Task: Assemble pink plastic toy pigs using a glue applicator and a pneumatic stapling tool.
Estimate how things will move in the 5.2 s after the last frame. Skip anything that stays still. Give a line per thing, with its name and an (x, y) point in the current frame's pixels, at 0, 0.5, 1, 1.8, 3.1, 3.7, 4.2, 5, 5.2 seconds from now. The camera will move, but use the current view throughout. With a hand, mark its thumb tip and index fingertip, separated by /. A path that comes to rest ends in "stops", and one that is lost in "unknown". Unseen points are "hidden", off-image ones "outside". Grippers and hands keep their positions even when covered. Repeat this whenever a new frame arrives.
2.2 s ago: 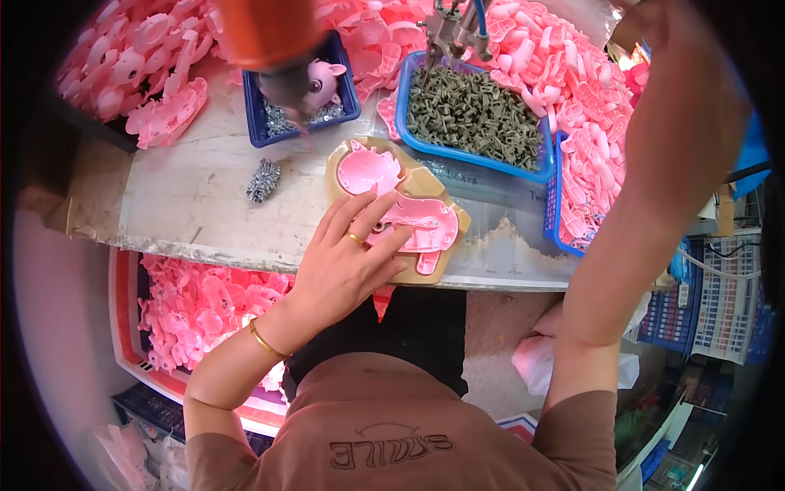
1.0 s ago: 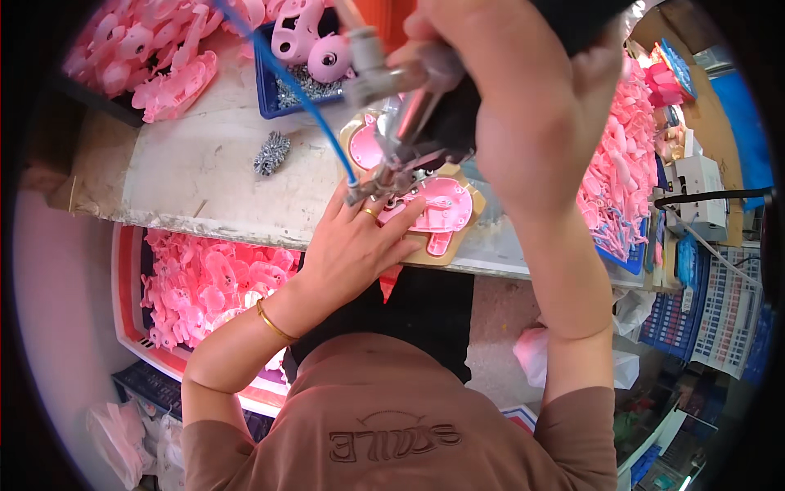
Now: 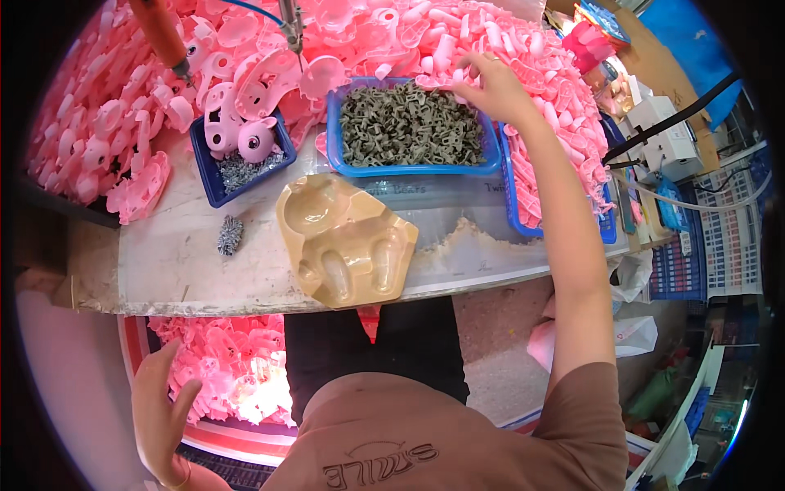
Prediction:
pink toy body shell: (238, 126) (238, 126) (238, 126) (238, 126) (245, 117) (247, 118) (218, 136) (309, 242) (343, 234)
small pink toy leg: hidden (412, 217) (372, 260) (339, 265) (345, 287) stops
small pink toy leg: hidden hidden hidden (390, 260) (385, 274) stops
left hand: (192, 387)/(171, 343) (392, 282)/(423, 247) (371, 307)/(388, 283) (351, 299)/(354, 277) (245, 114)/(214, 108) (245, 116)/(215, 103) (190, 142)/(196, 140) (316, 280)/(316, 267) (377, 291)/(384, 259)
right hand: (451, 84)/(461, 69) (401, 203)/(419, 212) (474, 91)/(463, 76) (384, 246)/(393, 227) (379, 256)/(381, 250) (381, 254)/(381, 247) (379, 251)/(382, 244) (398, 224)/(397, 219) (414, 219)/(413, 210)

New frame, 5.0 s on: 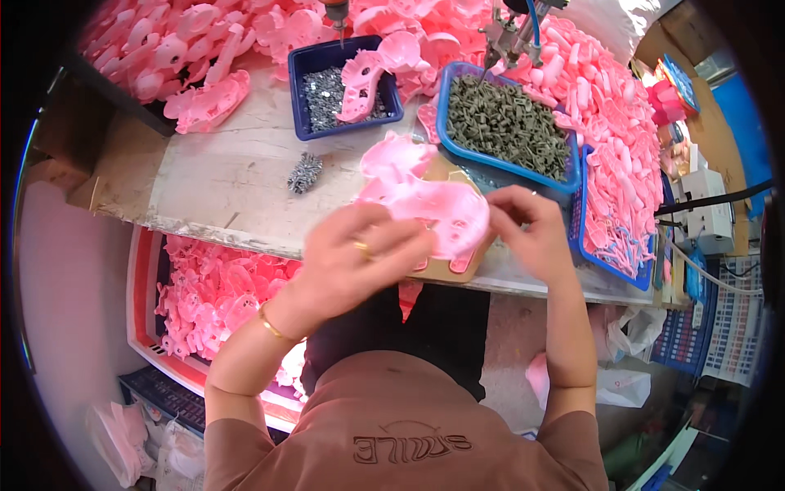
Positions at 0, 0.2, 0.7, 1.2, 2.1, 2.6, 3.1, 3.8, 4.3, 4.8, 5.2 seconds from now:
small gray plastic connector: hidden hidden hidden hidden (496, 211) (466, 217) (467, 222) (460, 213) (460, 211) (459, 220) (449, 225)
thin pink lever with ring end: hidden hidden hidden hidden hidden hidden (602, 232) (627, 233) (459, 226) (463, 221) (453, 227)
left hand: (398, 244)/(411, 230) (442, 272)/(462, 242) (428, 255)/(438, 198) (430, 250)/(432, 201) (477, 235)/(474, 193) (441, 226)/(450, 212) (440, 229)/(448, 219) (432, 197)/(439, 198) (445, 203)/(448, 212) (443, 201)/(445, 211) (436, 206)/(442, 211)
right hand: (482, 214)/(480, 209) (499, 213)/(498, 205) (470, 256)/(466, 214) (508, 145)/(513, 125) (483, 214)/(478, 197) (611, 236)/(611, 227) (600, 238)/(601, 238) (628, 232)/(629, 229) (467, 236)/(475, 218) (461, 228)/(477, 225) (453, 236)/(456, 219)

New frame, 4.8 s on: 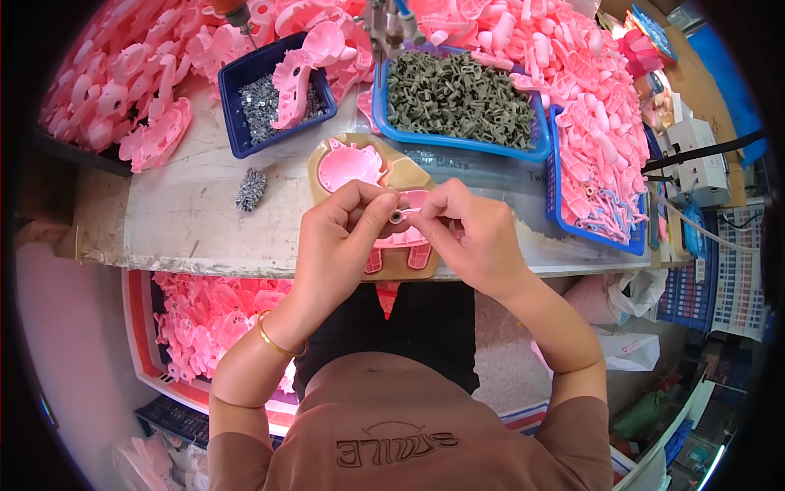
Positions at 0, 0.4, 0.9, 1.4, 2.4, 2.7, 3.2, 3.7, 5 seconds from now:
orange electric screwdriver: (231, 7) (231, 7) (231, 7) (231, 7) (231, 7) (231, 7) (230, 26) (230, 46) (335, 45)
small gray plastic connector: (396, 216) (387, 223) (364, 220) (365, 221) hidden hidden hidden (357, 221) (357, 221)
thin pink lever with ring end: (411, 212) (401, 221) hidden hidden (395, 224) stops
left hand: (386, 194)/(394, 203) (379, 201)/(391, 204) (333, 207)/(337, 191) (348, 229)/(349, 213) (361, 252)/(360, 227) (361, 254)/(361, 226) (370, 251)/(365, 227) (256, 133)/(253, 133) (266, 107)/(261, 106)
right hand: (413, 219)/(429, 214) (405, 229)/(404, 211) (377, 230)/(382, 215) (376, 223)/(384, 212) (416, 228)/(425, 217) (419, 222)/(428, 216) (423, 220)/(430, 214) (150, 31)/outside (257, 52)/(273, 31)

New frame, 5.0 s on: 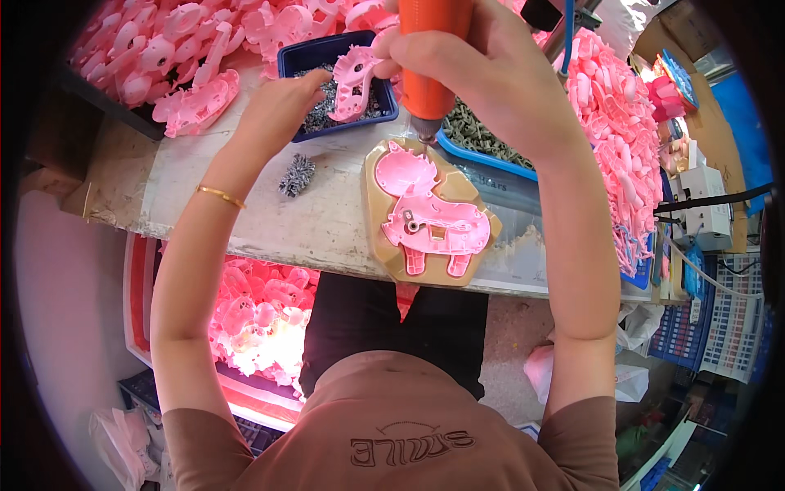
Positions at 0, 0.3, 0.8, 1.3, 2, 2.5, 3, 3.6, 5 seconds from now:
orange electric screwdriver: (432, 55) (472, 70) (495, 98) (564, 121) (542, 132) (386, 55) stops
metal pneumatic tool with blue hose: (564, 27) (564, 27) (564, 27) (564, 27) hidden hidden (522, 68) (483, 129) (474, 125)
left hand: (323, 95)/(317, 93) (403, 198)/(405, 186) (438, 230)/(430, 210) (443, 249)/(453, 207) (442, 250)/(438, 225) (416, 254)/(418, 223) (415, 265)/(433, 232) (422, 267)/(435, 232) (399, 205)/(398, 195)
right hand: (386, 42)/(391, 27) (410, 82)/(398, 46) (425, 133)/(414, 88) (490, 153)/(480, 120) (478, 157)/(479, 141) outside unknown

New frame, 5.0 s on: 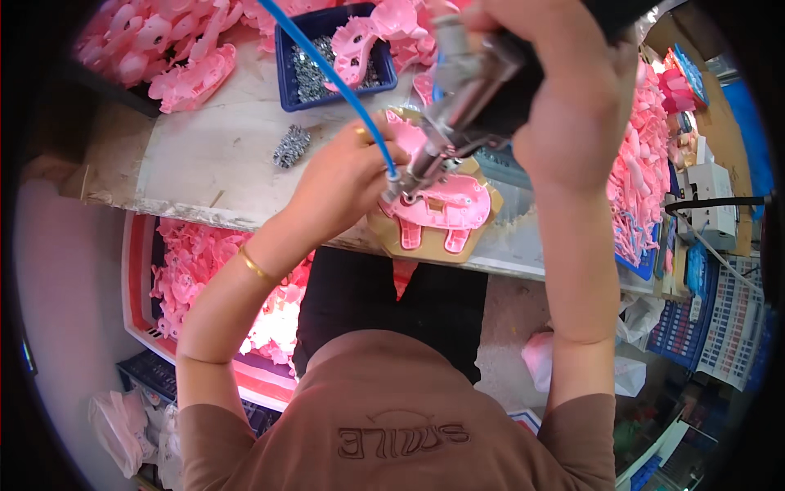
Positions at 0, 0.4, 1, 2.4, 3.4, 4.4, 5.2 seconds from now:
metal pneumatic tool with blue hose: (472, 92) (568, 82) outside stops
pink toy body shell: (363, 42) (363, 42) (363, 42) (363, 42) (363, 42) (421, 191) (427, 182)
small pink toy leg: (411, 236) (411, 236) (380, 275) hidden hidden hidden hidden
small pink toy leg: (456, 241) (456, 241) (443, 283) hidden hidden hidden hidden
small pink toy leg: hidden hidden hidden (448, 201) (407, 222) (409, 242) (409, 242)
left hand: (395, 179)/(394, 168) (301, 140)/(293, 137) (374, 260)/(386, 242) (435, 242)/(460, 227) (387, 263)/(408, 245) (368, 234)/(373, 201) (408, 225)/(417, 162)

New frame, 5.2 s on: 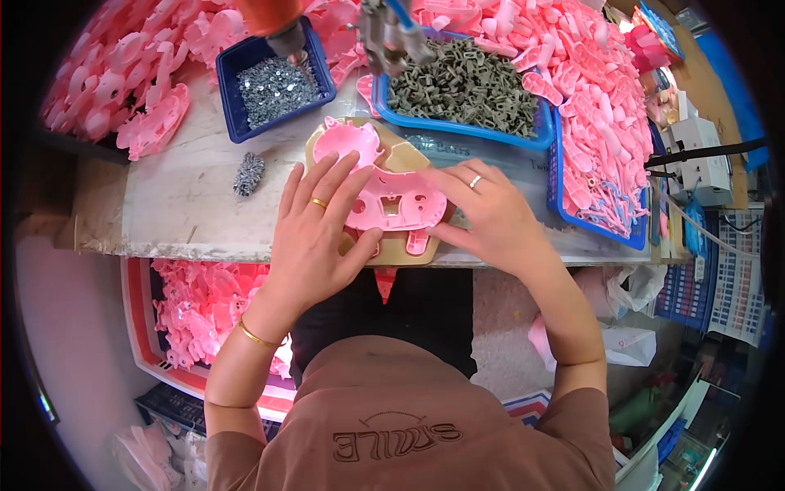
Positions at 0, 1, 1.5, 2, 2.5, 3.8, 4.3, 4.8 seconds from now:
small gray plastic connector: hidden (465, 114) (425, 200) (402, 200) (424, 204) (405, 209) (369, 199) (364, 202)
thin pink lever with ring end: hidden hidden hidden (591, 189) (516, 204) (423, 210) (381, 206) hidden
left hand: (370, 231)/(366, 168) (394, 230)/(390, 172) (432, 218)/(431, 173) (405, 209)/(410, 190) (411, 182)/(417, 188) (397, 190)/(404, 192) (332, 171)/(334, 151) (339, 226)/(349, 205)
right hand: (438, 233)/(425, 180) (476, 110)/(470, 102) (444, 204)/(435, 193) (598, 202)/(596, 190) (544, 209)/(534, 193) (433, 226)/(426, 205) (386, 212)/(388, 198) (375, 213)/(383, 201)

